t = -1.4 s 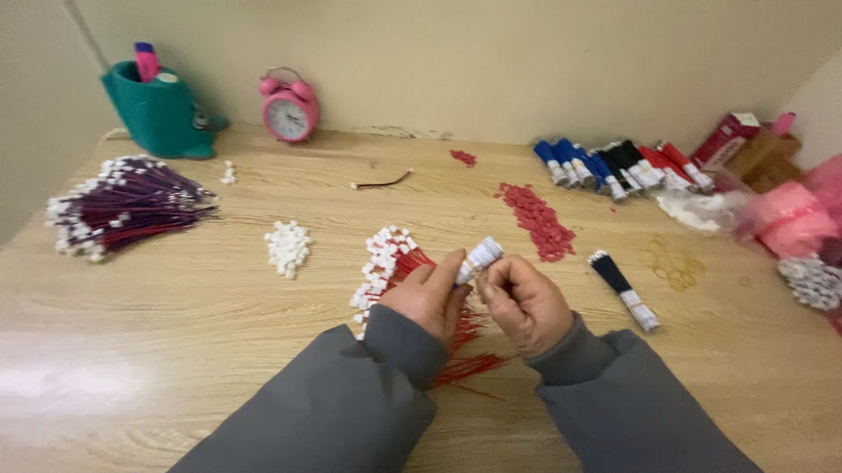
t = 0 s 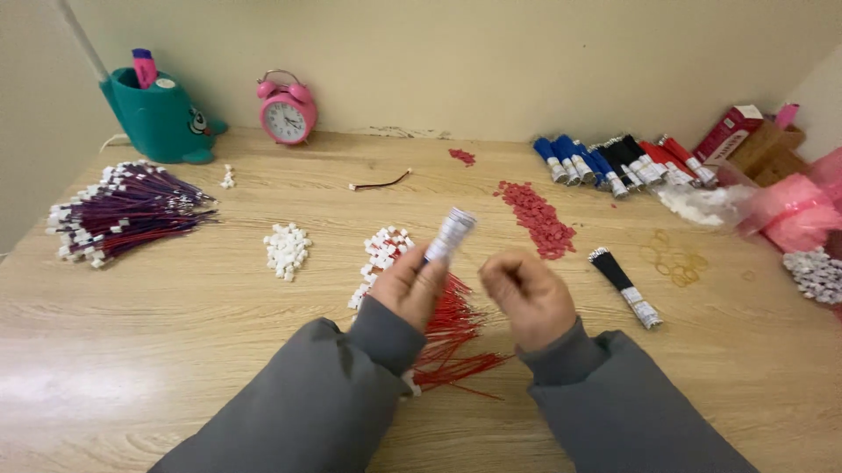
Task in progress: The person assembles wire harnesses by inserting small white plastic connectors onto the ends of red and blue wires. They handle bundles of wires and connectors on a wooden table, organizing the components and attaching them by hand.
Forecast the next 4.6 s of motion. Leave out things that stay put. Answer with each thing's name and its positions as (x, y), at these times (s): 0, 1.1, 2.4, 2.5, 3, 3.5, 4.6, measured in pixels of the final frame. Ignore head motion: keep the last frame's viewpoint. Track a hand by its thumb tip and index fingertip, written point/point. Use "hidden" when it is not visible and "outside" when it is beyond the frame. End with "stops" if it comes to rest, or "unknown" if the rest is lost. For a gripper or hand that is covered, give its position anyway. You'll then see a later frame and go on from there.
bundle of blue wires: (432, 263) (465, 318) (513, 356) (508, 343) (519, 425) (550, 322) (539, 311)
white paper wrapper: (451, 235) (482, 278) (748, 281) (816, 455) hidden hidden hidden
left hand: (438, 262)/(447, 250) (480, 326)/(480, 326) (503, 379)/(537, 362) (503, 363)/(522, 352) (535, 455)/(506, 347) (491, 319)/(464, 239) (507, 298)/(508, 303)
right hand: (486, 272)/(481, 276) (695, 283)/(691, 285) (782, 288)/(764, 288) outside (522, 462)/(523, 402) (554, 342)/(567, 356) (537, 309)/(531, 324)

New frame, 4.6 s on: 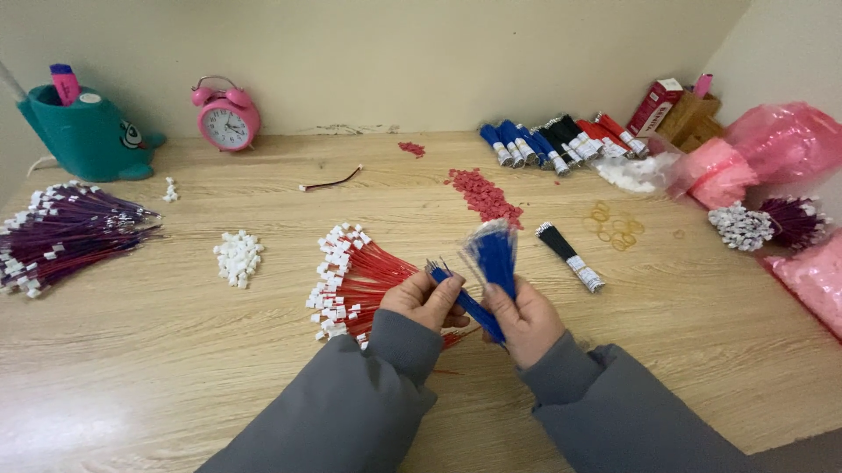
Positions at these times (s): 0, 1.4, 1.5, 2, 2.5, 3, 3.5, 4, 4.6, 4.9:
bundle of blue wires: (489, 289) (416, 202) (394, 189) (374, 205) (375, 231) (379, 230) (386, 220) stops
red wire with white connector: hidden hidden hidden hidden (382, 282) (371, 262) (357, 238) (351, 229) stops
left hand: (459, 280)/(461, 285) (349, 221)/(342, 192) (355, 223)/(359, 206) (371, 266)/(370, 264) (357, 275)/(358, 268) (361, 271)/(359, 268) (352, 239)/(354, 231) (348, 238)/(356, 227) stops
right hand: (486, 287)/(484, 302) (416, 209)/(412, 214) (393, 197)/(395, 204) (375, 213)/(375, 218) (365, 239)/(369, 243) (369, 242)/(374, 244) (366, 238)/(370, 229) (367, 232)/(369, 224) stops

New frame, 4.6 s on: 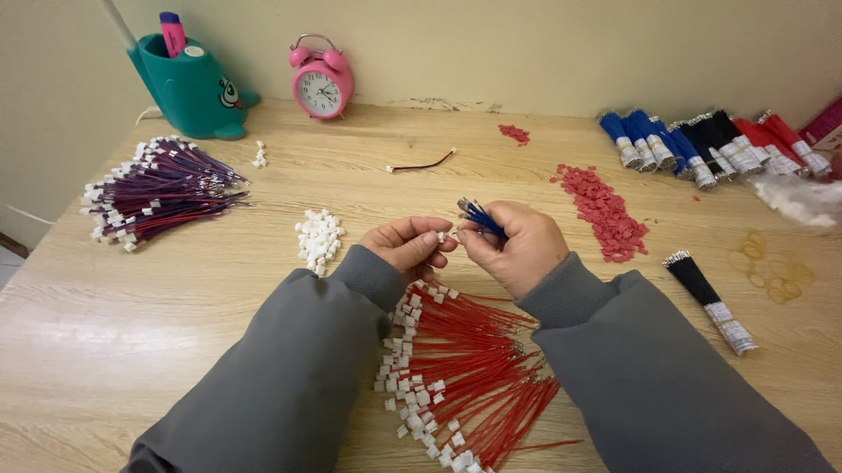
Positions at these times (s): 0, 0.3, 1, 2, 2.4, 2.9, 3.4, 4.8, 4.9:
bundle of blue wires: (487, 222) (484, 223) (474, 232) (511, 187) (493, 202) (480, 227) stops
red wire with white connector: (454, 238) (451, 237) (466, 267) (451, 234) stops
red wire with white connector: hidden hidden hidden (496, 298) (495, 307) (490, 293) (464, 266) (452, 238) (453, 238)
left hand: (436, 236)/(447, 226) (433, 236)/(444, 225) (440, 239)/(448, 230) (453, 274)/(459, 249) (452, 301)/(452, 292) (458, 297)/(463, 280) (442, 248)/(445, 233) (442, 242)/(440, 216) (444, 242)/(441, 216)
right hand: (463, 234)/(470, 229) (465, 236)/(467, 229) (459, 237)/(464, 234) (500, 189)/(498, 205) (483, 206)/(483, 221) (468, 232)/(472, 244) (463, 237)/(466, 241) stops

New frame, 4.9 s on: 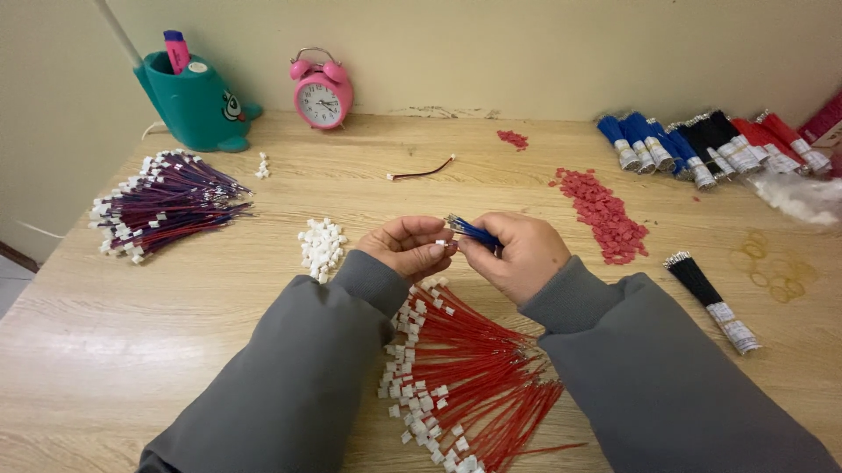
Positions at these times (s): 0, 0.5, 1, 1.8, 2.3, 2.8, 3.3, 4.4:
bundle of blue wires: (478, 235) (479, 235) (476, 237) (477, 231) (499, 201) (471, 239) (474, 232) (474, 261)
red wire with white connector: hidden hidden hidden hidden hidden (468, 299) (472, 295) (451, 275)
left hand: (444, 249)/(441, 223) (444, 249)/(440, 225) (443, 249)/(439, 226) (448, 247)/(442, 225) (449, 282)/(451, 263) (442, 301)/(441, 292) (445, 301)/(442, 291) (444, 266)/(448, 261)
right hand: (467, 244)/(469, 242) (465, 241)/(472, 241) (467, 249)/(475, 251) (469, 237)/(470, 248) (485, 205)/(483, 222) (462, 244)/(465, 255) (467, 234)/(468, 246) (449, 264)/(453, 264)

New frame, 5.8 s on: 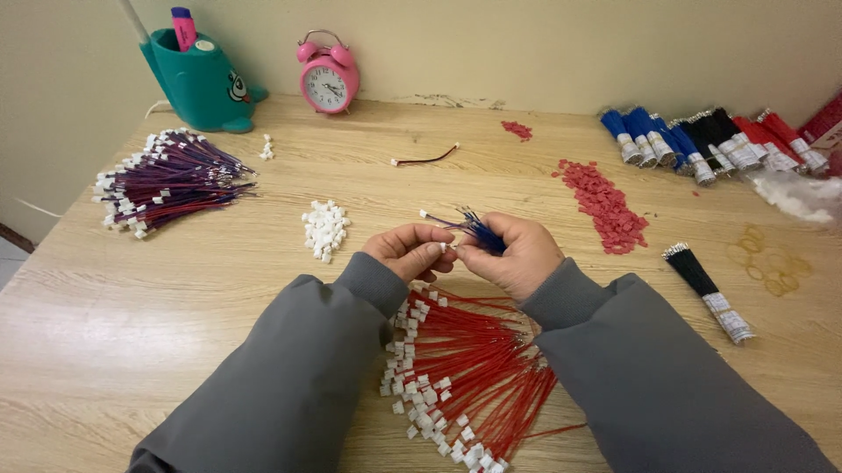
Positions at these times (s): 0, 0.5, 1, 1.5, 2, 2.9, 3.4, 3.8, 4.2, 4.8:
bundle of blue wires: (485, 235) (483, 239) (482, 234) (491, 218) (620, 131) (520, 212) (490, 241) (490, 236) (494, 230) (487, 234)
red wire with white connector: (454, 248) (457, 251) (456, 245) (480, 258) (467, 236) stops
red wire with white connector: hidden hidden hidden (525, 306) (527, 300) (499, 243) (465, 246) stops
left hand: (439, 246)/(448, 239) (439, 245)/(444, 237) (439, 240)/(445, 232) (450, 239)/(451, 229) (504, 283)/(495, 268) (452, 247)/(465, 237) (454, 247)/(455, 239) (450, 242)/(454, 241) (438, 247)/(447, 238) (446, 247)/(452, 235)
right hand: (462, 254)/(465, 241) (464, 252)/(468, 247) (469, 244)/(468, 242) (482, 226)/(482, 235) (605, 135)/(585, 144) (499, 222)/(501, 225) (469, 256)/(473, 254) (467, 251)/(471, 247) (472, 247)/(474, 239) (473, 248)/(477, 240)

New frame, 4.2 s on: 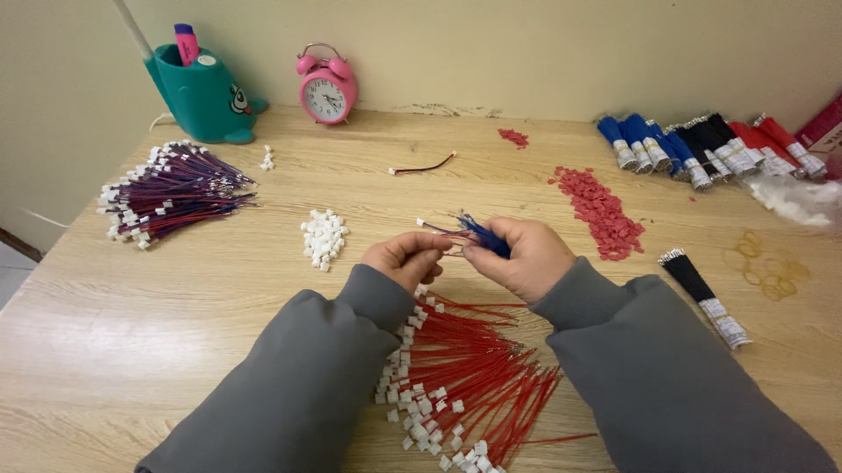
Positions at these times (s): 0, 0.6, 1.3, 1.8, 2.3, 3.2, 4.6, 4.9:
bundle of blue wires: (488, 238) (482, 241) (473, 244) (501, 211) (475, 235) (462, 256) (476, 241) (473, 242)
red wire with white connector: hidden hidden hidden (471, 303) (467, 304) (444, 265) (446, 256) (446, 256)
left hand: (435, 254)/(444, 245) (441, 254)/(447, 242) (440, 251)/(443, 243) (431, 244)/(434, 233) (426, 283)/(431, 274) (439, 262)/(439, 256) (437, 258)/(438, 234) (435, 257)/(439, 242)
right hand: (467, 254)/(469, 246) (468, 255)/(471, 247) (466, 254)/(470, 248) (486, 217)/(486, 220) (469, 241)/(469, 248) (453, 263)/(457, 271) (458, 258)/(463, 252) (461, 257)/(464, 250)

